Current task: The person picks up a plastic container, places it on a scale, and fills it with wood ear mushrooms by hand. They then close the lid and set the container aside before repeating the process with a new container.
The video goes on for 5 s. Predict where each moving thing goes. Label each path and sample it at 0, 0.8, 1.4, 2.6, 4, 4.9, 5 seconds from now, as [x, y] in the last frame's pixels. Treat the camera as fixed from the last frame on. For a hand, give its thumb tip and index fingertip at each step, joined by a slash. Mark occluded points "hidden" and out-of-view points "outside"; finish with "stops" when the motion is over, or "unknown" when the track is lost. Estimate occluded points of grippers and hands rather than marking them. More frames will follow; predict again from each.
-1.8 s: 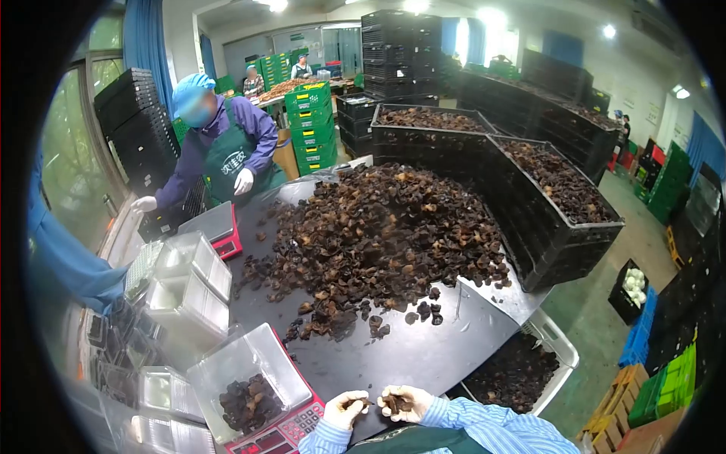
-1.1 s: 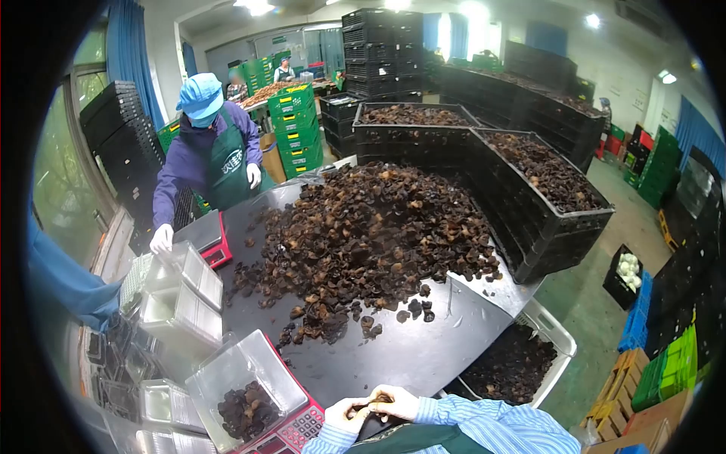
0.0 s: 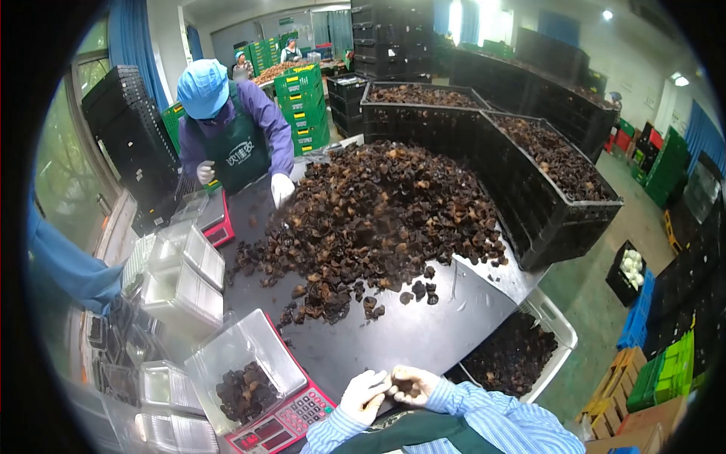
clear plastic clamshell container: [246, 384] [246, 384] [246, 384] [246, 384] [253, 384] [312, 390] [299, 388]
left hand: [379, 396]/[387, 386] [375, 406]/[374, 395] [250, 423]/[240, 414] [215, 434]/[194, 425] [249, 423]/[240, 418] [285, 414]/[254, 389] [283, 424]/[254, 393]
right hand: [397, 375]/[396, 377] [419, 294]/[414, 286] [297, 358]/[285, 353] [362, 331]/[359, 323] [286, 382]/[282, 368] [322, 360]/[320, 350] [330, 385]/[315, 375]

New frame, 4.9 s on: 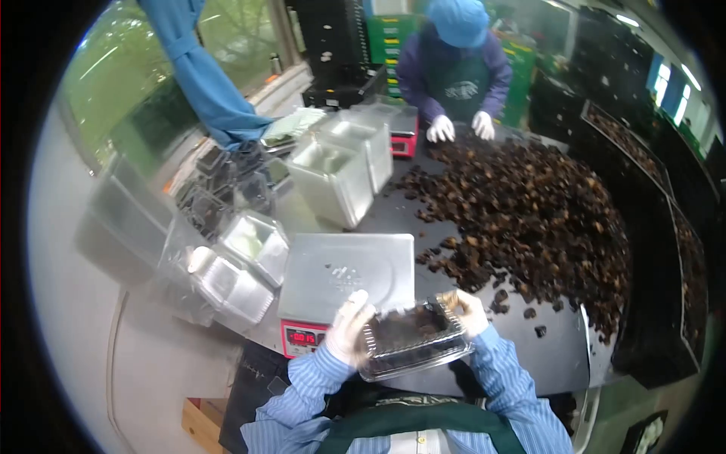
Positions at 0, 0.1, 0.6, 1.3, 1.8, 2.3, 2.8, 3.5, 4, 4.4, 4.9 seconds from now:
clear plastic clamshell container: [413, 338] [408, 330] [204, 185] hidden hidden hidden hidden hidden hidden hidden hidden
clear plastic clamshell container: hidden hidden hidden [228, 266] [306, 275] [320, 284] [337, 289] stops
left hand: [373, 344]/[370, 307] [374, 355]/[366, 310] [215, 253]/[200, 240] [188, 251]/[180, 250] [275, 295]/[266, 279] [287, 298]/[271, 271] [474, 312]/[478, 290] [492, 333]/[504, 317] [474, 373]/[483, 350] [460, 368]/[466, 344] [489, 315]/[493, 305]
right hand: [441, 319]/[447, 310] [435, 346]/[428, 329] [448, 333]/[441, 325] [436, 346]/[432, 339] [421, 353]/[415, 345] [494, 332]/[493, 323] [525, 308]/[534, 289] [513, 356]/[513, 332] [509, 372]/[509, 346] [524, 317]/[530, 298] [517, 335]/[515, 326]

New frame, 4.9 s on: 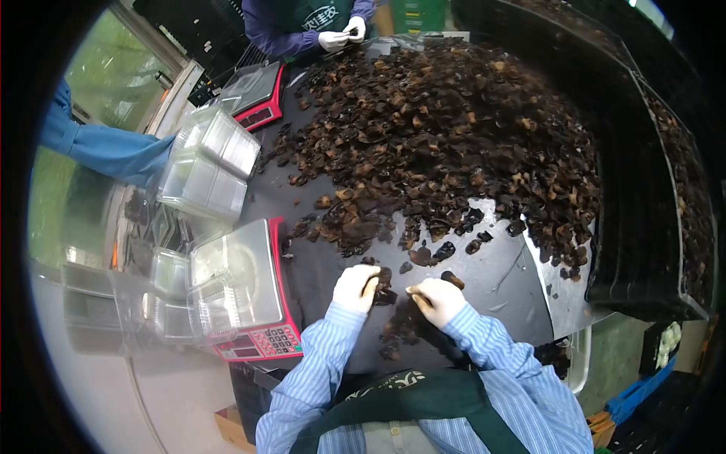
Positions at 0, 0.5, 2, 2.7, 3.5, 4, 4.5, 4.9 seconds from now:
large handful of wood ear mushrooms: hidden hidden [406, 335] [406, 335] [406, 335] [402, 344] [464, 306] [473, 309]
left hand: [376, 282]/[376, 270] [380, 300]/[374, 291] [382, 291]/[377, 273] [375, 285]/[374, 269] [353, 309]/[349, 294] [387, 354]/[388, 335] [395, 323]/[395, 315] [406, 305]/[407, 299]
right hand: [415, 302]/[411, 291] [463, 290]/[457, 289] [439, 275]/[444, 242] [398, 298]/[395, 274] [436, 314]/[434, 285] [430, 362]/[416, 344] [471, 292]/[463, 284] [481, 290]/[465, 289]

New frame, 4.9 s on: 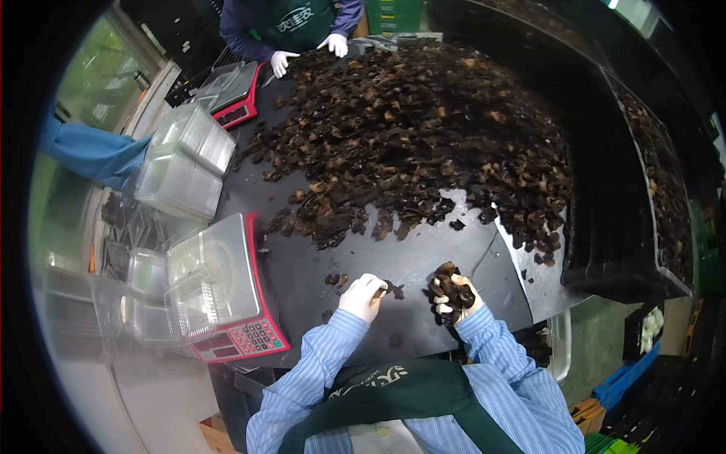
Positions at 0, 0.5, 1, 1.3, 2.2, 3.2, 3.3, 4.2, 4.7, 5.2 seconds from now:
clear plastic clamshell container: [202, 295] [202, 295] [202, 295] [202, 295] [189, 287] [199, 286] stops
large handful of wood ear mushrooms: [449, 293] [451, 291] [439, 301] [427, 313] [176, 310] [192, 298] stops
small handful of wood ear mushrooms: hidden hidden hidden hidden hidden hidden hidden [386, 216] [392, 282] [445, 285]
left hand: [383, 295]/[383, 288] [393, 320]/[401, 314] [380, 317]/[382, 307] [369, 326]/[372, 313] [193, 332]/[154, 297] [312, 317]/[313, 296] [324, 299]/[325, 278] [309, 288]/[314, 289] [330, 274]/[333, 270] [366, 256]/[373, 234]
right hand: [456, 275]/[440, 276] [459, 275]/[442, 276] [448, 283]/[432, 284] [439, 291]/[422, 290] [183, 316]/[172, 297] [394, 296]/[387, 286] [376, 291]/[370, 283] [377, 225]/[383, 203] [386, 284]/[384, 272] [445, 282]/[451, 266]

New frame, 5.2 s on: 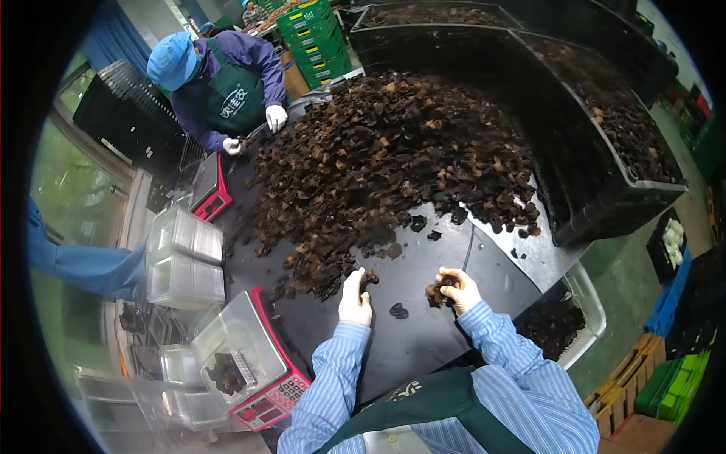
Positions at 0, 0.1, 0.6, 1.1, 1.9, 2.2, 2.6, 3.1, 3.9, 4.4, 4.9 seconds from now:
small handful of wood ear mushrooms: [441, 292] [441, 293] [445, 279] [421, 303] [259, 365] [220, 375] hidden hidden hidden hidden hidden
left hand: [363, 292]/[361, 271] [371, 289]/[369, 268] [407, 317]/[405, 306] [379, 318]/[378, 311] [199, 381]/[204, 376] [212, 376]/[208, 368] [217, 377]/[205, 368] [256, 367]/[244, 354] [337, 308]/[332, 292] [205, 407]/[190, 398] [227, 395]/[211, 384]
right hand: [440, 289]/[441, 273] [439, 289]/[440, 272] [450, 268]/[439, 264] [413, 283]/[405, 287] [262, 329]/[260, 321] [234, 395]/[214, 376] [311, 287]/[303, 274] [409, 289]/[405, 289] [422, 320]/[424, 316] [291, 364]/[285, 360] [223, 389]/[199, 371]

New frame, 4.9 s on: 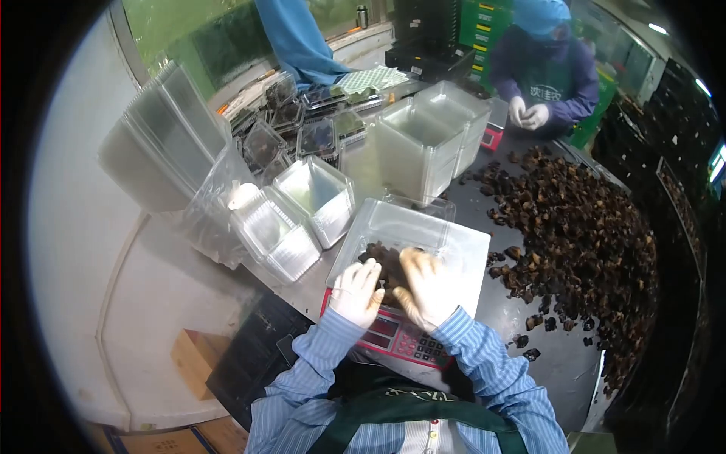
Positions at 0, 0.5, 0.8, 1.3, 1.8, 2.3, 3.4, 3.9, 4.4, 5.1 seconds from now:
dark wood ear mushroom piece: hidden hidden [356, 281] [475, 304] [549, 373] [542, 373] [553, 438] hidden hidden hidden
left hand: [377, 290]/[377, 265] [329, 268]/[328, 251] [362, 282]/[360, 264] [388, 285]/[405, 274] [381, 273]/[395, 266] [385, 266]/[409, 248] [420, 305]/[409, 289] [460, 321]/[464, 310] [526, 366]/[544, 351] [497, 352]/[503, 345]
right hand: [402, 291]/[406, 252] [469, 289]/[465, 279] [432, 306]/[434, 291] [486, 302]/[476, 292] [562, 373]/[555, 363] [554, 373]/[547, 363] [544, 442]/[549, 435] [541, 398]/[544, 395] [570, 436]/[573, 431] [523, 318]/[533, 304]

